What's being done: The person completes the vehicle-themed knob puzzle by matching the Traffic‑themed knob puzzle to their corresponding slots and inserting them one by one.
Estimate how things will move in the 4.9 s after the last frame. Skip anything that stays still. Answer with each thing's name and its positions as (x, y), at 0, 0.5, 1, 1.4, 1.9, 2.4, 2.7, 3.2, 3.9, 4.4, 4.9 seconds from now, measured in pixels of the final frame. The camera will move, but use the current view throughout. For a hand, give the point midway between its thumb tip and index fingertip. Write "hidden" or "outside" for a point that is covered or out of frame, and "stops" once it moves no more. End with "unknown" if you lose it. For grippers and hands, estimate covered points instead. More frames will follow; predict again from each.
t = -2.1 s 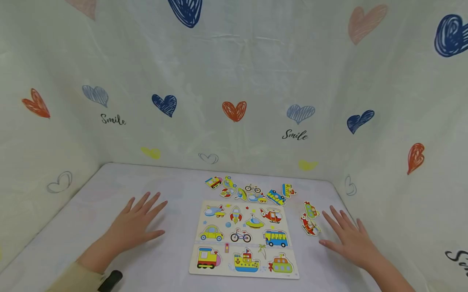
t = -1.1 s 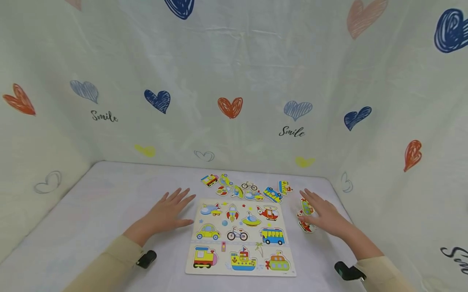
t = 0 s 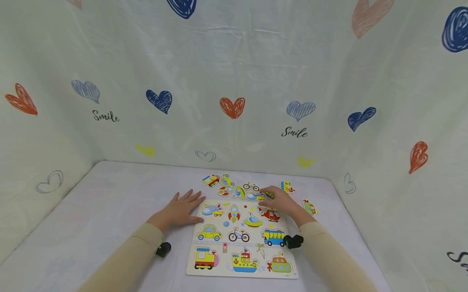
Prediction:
blue and yellow helicopter puzzle piece: (254, 197) (254, 197) (254, 197) (252, 195) (238, 200) (224, 205) (216, 207) (211, 209) stops
right hand: (257, 199) (252, 197) (252, 196) (250, 194) (235, 199) (220, 202) (212, 205) (207, 208) stops

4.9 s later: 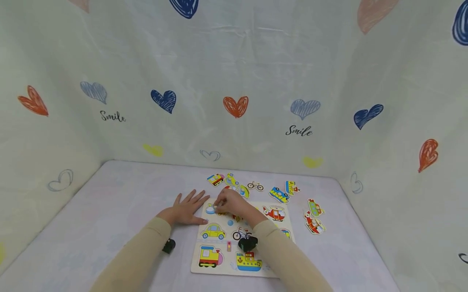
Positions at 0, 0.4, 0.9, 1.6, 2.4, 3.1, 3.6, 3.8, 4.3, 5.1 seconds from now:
rocket puzzle piece: (229, 188) (229, 188) (229, 188) (229, 188) (229, 190) (228, 190) (229, 197) (230, 200) (236, 209) (237, 212)
right hand: (211, 210) (228, 208) (241, 204) (229, 191) (225, 190) (224, 189) (227, 195) (227, 197) (232, 207) (234, 214)

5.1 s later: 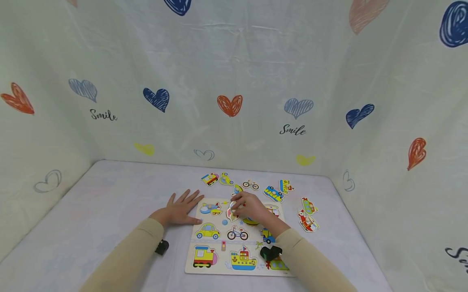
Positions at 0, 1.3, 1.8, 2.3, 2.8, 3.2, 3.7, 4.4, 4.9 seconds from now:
right hand: (228, 214) (228, 215) (228, 215) (228, 215) (233, 202) (235, 194) (233, 191) (236, 188) (241, 193)

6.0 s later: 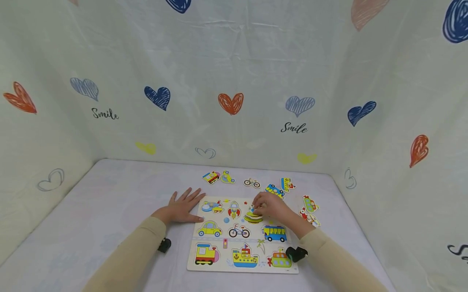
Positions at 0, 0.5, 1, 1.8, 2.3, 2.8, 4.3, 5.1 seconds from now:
right hand: (251, 214) (251, 219) (249, 220) (249, 221) (249, 221) (263, 224) (304, 224) (305, 220)

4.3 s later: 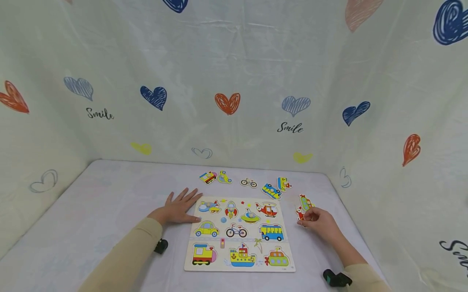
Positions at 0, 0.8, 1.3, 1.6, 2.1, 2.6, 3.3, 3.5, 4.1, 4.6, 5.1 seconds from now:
red helicopter puzzle piece: (302, 216) (303, 217) (299, 215) (291, 213) (276, 211) (266, 209) stops
right hand: (300, 223) (302, 219) (297, 216) (287, 214) (273, 212) (265, 212) (262, 213) (262, 213) (262, 213) (262, 213) (250, 205)

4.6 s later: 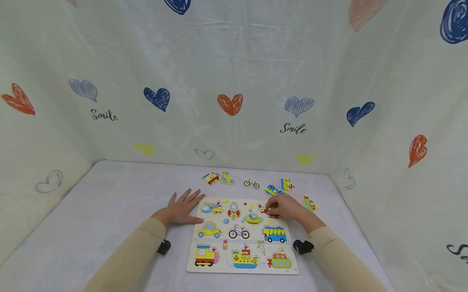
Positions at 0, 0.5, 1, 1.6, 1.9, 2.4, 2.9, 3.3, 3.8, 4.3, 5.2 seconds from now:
yellow car puzzle piece: (227, 178) (227, 178) (227, 178) (227, 178) (225, 177) (226, 177) (225, 181) (224, 183) (222, 193) (216, 207) (209, 228)
right hand: (265, 215) (252, 206) (233, 190) (223, 180) (219, 180) (221, 179) (222, 178) (222, 181) (219, 190) (212, 207) (205, 230)

